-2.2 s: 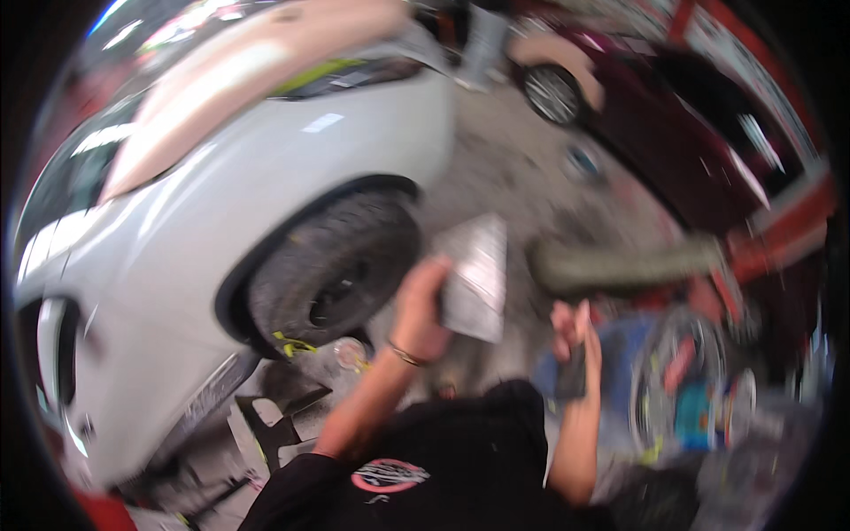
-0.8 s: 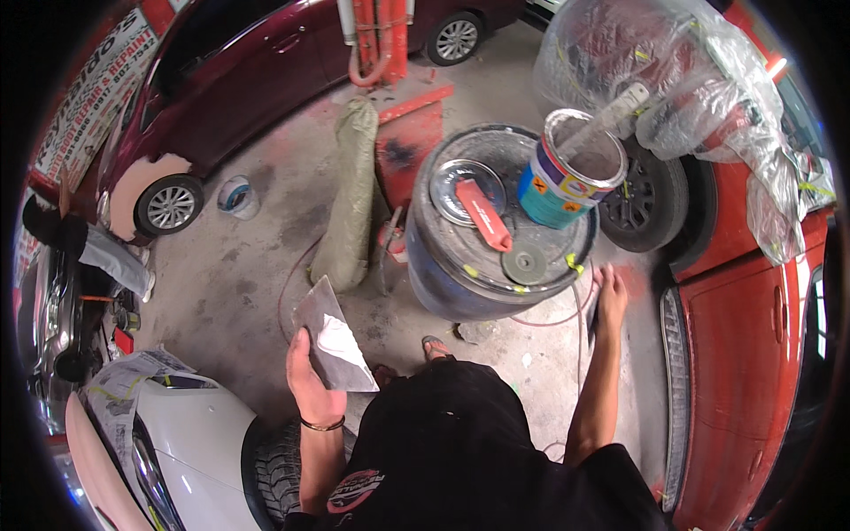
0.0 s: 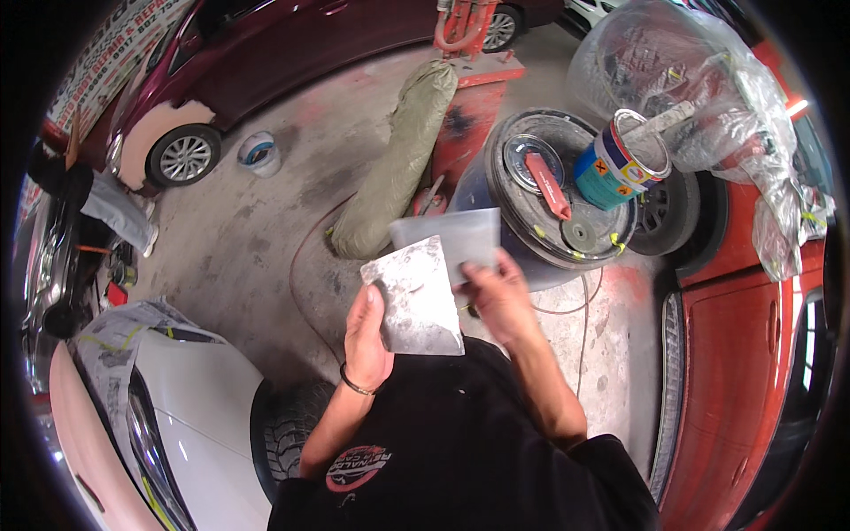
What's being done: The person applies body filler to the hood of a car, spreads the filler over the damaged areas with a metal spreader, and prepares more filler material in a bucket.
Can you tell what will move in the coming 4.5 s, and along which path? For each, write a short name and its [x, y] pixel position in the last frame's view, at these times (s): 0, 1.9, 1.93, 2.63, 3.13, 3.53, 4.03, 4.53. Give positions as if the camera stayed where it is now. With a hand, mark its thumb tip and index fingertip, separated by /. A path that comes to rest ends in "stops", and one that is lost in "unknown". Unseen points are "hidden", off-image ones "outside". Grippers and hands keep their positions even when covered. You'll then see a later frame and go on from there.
metal mixing plate with body filler: [414, 297] [429, 166] [428, 165] [424, 159] [431, 160] [422, 142] stops
plain metal spreader: [454, 243] hidden hidden [457, 155] [467, 160] [453, 139] [452, 137] [457, 142]
red hardener tube: [547, 186] [480, 138] [477, 135] [458, 111] [463, 113] [460, 103] [454, 101] [465, 100]
left hand: [362, 289]/[388, 270] [412, 144]/[429, 143] [412, 144]/[428, 143] [407, 137]/[412, 147] [414, 133]/[429, 137] [406, 117]/[427, 114] stops
right hand: [471, 266]/[471, 250] [472, 138]/[475, 155] [469, 135]/[474, 153] [456, 124]/[465, 130] [468, 121]/[475, 129] [466, 100]/[474, 127] [458, 100]/[468, 123] [468, 108]/[478, 123]

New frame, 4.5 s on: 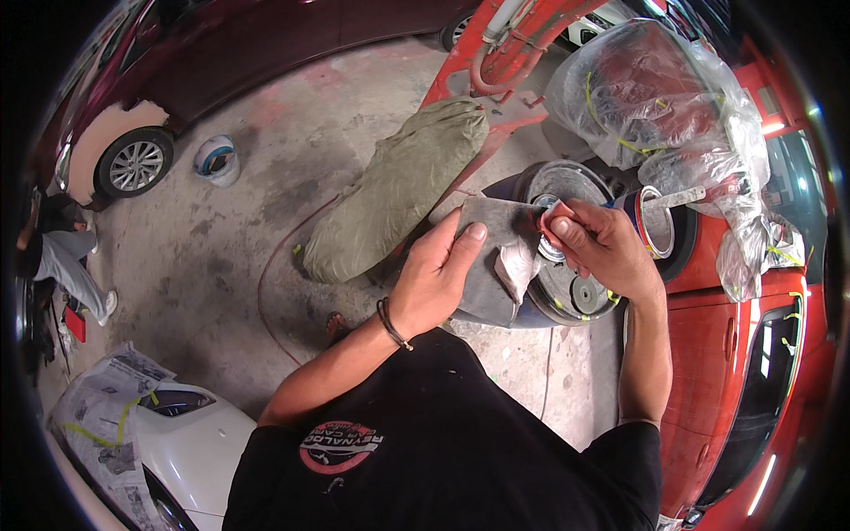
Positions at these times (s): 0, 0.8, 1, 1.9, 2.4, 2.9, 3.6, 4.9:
metal mixing plate with body filler: [497, 259] [501, 266] [506, 268] [412, 264] [518, 268] [487, 283] [395, 301] [321, 295]
plain metal spreader: [537, 264] [546, 276] [549, 277] [456, 269] [548, 246] [619, 241] [591, 237] [581, 300]
red hardener tube: [560, 227] [573, 243] [573, 253] [558, 252] [570, 263] stops
left hand: [480, 229]/[491, 215] [487, 232]/[499, 226] [495, 237]/[506, 220] [384, 243]/[391, 230] [491, 239]/[508, 226] [452, 265]/[481, 241] [359, 283]/[384, 252] [282, 281]/[300, 256]
right hand: [554, 227]/[553, 236] [564, 252]/[582, 245] [563, 259]/[580, 253] [558, 271]/[569, 241] [547, 305]/[532, 271] [649, 259]/[622, 224] [633, 254]/[606, 216] [627, 306]/[588, 276]

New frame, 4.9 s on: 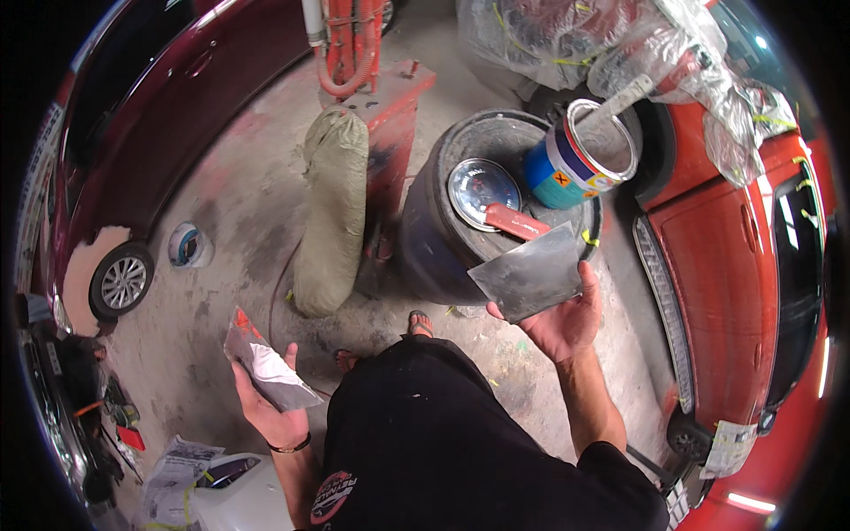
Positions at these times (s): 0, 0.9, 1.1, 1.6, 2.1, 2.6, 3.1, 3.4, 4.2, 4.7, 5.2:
metal mixing plate with body filler: [267, 362] [284, 336] [280, 341] [271, 357] [267, 374] [255, 364] [175, 397] [161, 438] [79, 376] [99, 370] [74, 378]
plain metal spreader: [529, 273] [534, 324] [533, 308] [523, 257] [406, 288] [257, 326] [149, 353] [127, 434] [87, 353] [75, 371] [65, 349]
left hand: [230, 365]/[237, 337] [247, 329]/[263, 303] [241, 339]/[254, 307] [233, 359]/[243, 328] [228, 381]/[240, 352] [216, 371]/[231, 345] [164, 412]/[162, 390] [154, 450]/[151, 440] [76, 386]/[78, 389] [96, 378]/[99, 370] [71, 385]/[73, 380]
right hand: [588, 261]/[531, 241] [581, 318]/[541, 301] [591, 297]/[542, 275] [511, 261]/[512, 237] [492, 188]/[495, 182] [509, 159]/[502, 157] [176, 373]/[151, 363] [145, 439]/[133, 442] [96, 361]/[90, 362] [81, 375]/[77, 373] [69, 353]/[64, 353]

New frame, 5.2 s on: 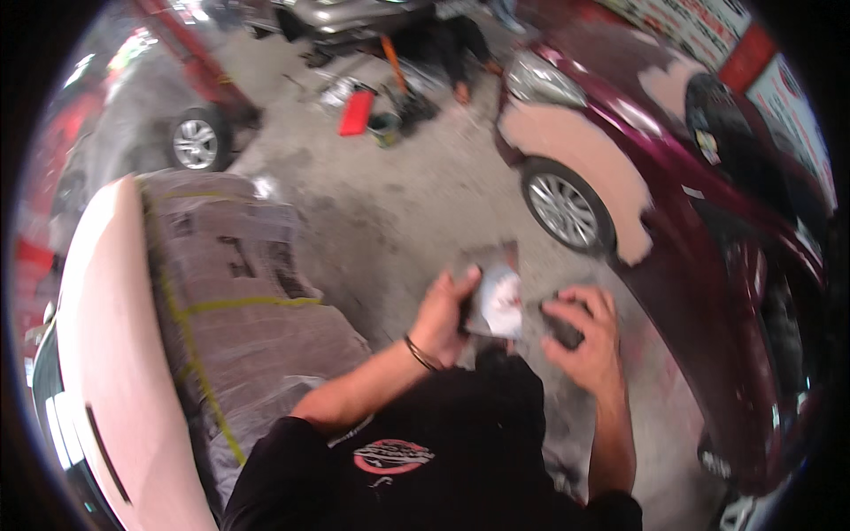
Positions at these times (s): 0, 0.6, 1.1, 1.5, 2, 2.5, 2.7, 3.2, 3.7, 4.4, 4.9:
metal mixing plate with body filler: [493, 292] [583, 172] [592, 124] [631, 76] [631, 71] [636, 73] [636, 63] [626, 58] [619, 59] [622, 60] [633, 72]
plain metal spreader: [562, 323] [624, 191] [644, 155] [643, 89] [656, 66] [670, 71] [651, 74] [648, 51] [659, 60] [648, 75] [645, 79]
left hand: [478, 269]/[485, 267] [575, 161]/[574, 154] [586, 112]/[587, 113] [627, 74]/[630, 75] [629, 63]/[629, 65] [633, 63]/[633, 64] [631, 58]/[630, 57] [621, 48]/[625, 53] [614, 50]/[616, 51] [614, 49]/[618, 51] [628, 65]/[629, 69]
right hand: [550, 338]/[555, 309] [616, 207]/[613, 189] [632, 170]/[628, 151] [629, 95]/[629, 84] [649, 79]/[649, 64] [664, 82]/[663, 68] [641, 82]/[639, 72] [645, 63]/[644, 50] [654, 73]/[650, 59] [639, 83]/[639, 69] [637, 86]/[635, 77]

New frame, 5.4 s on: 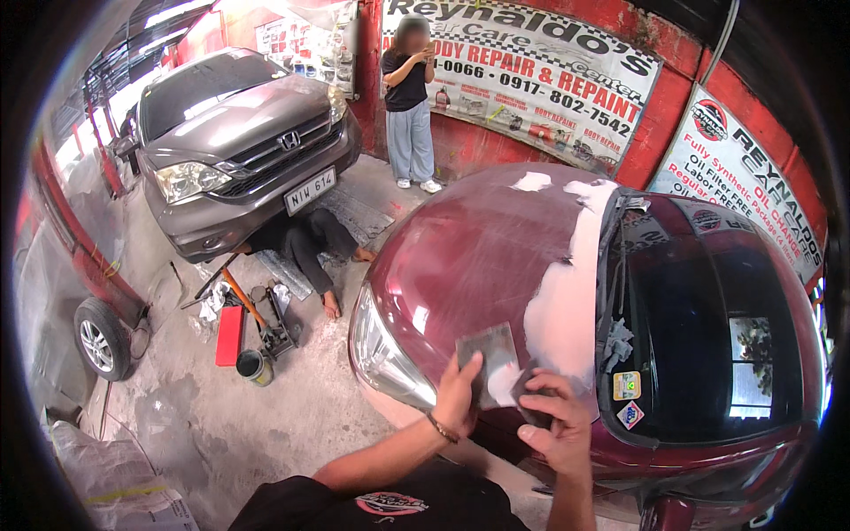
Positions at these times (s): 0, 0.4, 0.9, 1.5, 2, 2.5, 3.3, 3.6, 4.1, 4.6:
metal mixing plate with body filler: [489, 366] [459, 393] [466, 386] [470, 396] [461, 379] [449, 355] [451, 272] [438, 256] [377, 233] [398, 273]
plain metal spreader: [535, 396] [552, 413] [493, 420] [514, 413] [475, 411] [466, 372] [491, 278] [457, 266] [428, 251] [413, 300]
left hand: [480, 352]/[487, 344] [447, 380]/[453, 367] [459, 378]/[459, 364] [458, 383]/[464, 373] [456, 375]/[458, 362] [442, 346]/[453, 340] [443, 261]/[450, 250] [431, 248]/[439, 239] [363, 219]/[382, 219] [393, 264]/[399, 259]
right hand: [517, 437]/[521, 405] [530, 446]/[530, 420] [471, 454]/[467, 433] [503, 445]/[504, 418] [456, 439]/[455, 415] [453, 410]/[453, 376] [484, 309]/[486, 289] [446, 287]/[451, 269] [413, 279]/[410, 257] [399, 325]/[396, 303]

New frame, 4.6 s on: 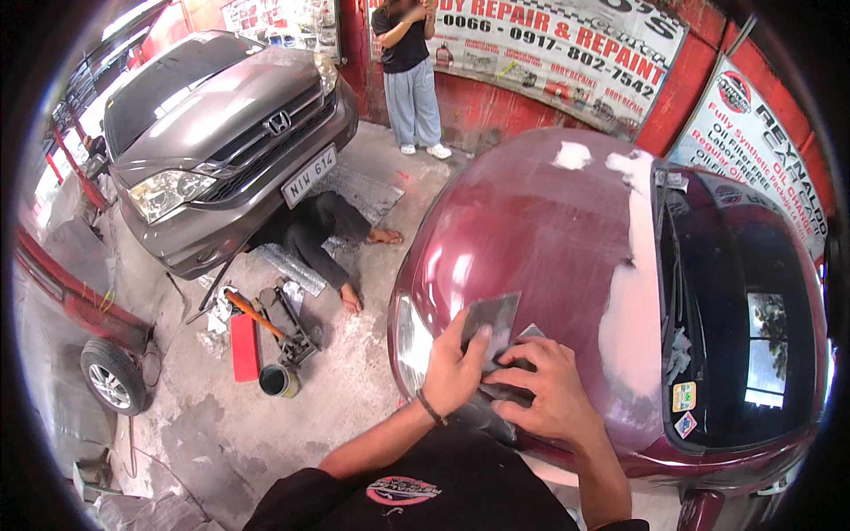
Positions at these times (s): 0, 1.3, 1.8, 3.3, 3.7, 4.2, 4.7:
metal mixing plate with body filler: [489, 332] [492, 325] [511, 333] [486, 354] [507, 340] [527, 345] [521, 382]
plain metal spreader: [515, 369] [520, 363] [536, 367] [548, 374] [529, 378] [563, 404] [585, 397]
left hand: [482, 324]/[483, 310] [482, 323]/[496, 318] [512, 327]/[516, 314] [473, 337]/[482, 330] [502, 342]/[508, 329] [515, 347]/[535, 355] [520, 379]/[519, 356]
right hand: [502, 402]/[494, 375] [500, 405]/[501, 372] [511, 403]/[507, 380] [532, 406]/[529, 380] [498, 411]/[501, 388] [530, 437]/[541, 410] [558, 436]/[560, 417]

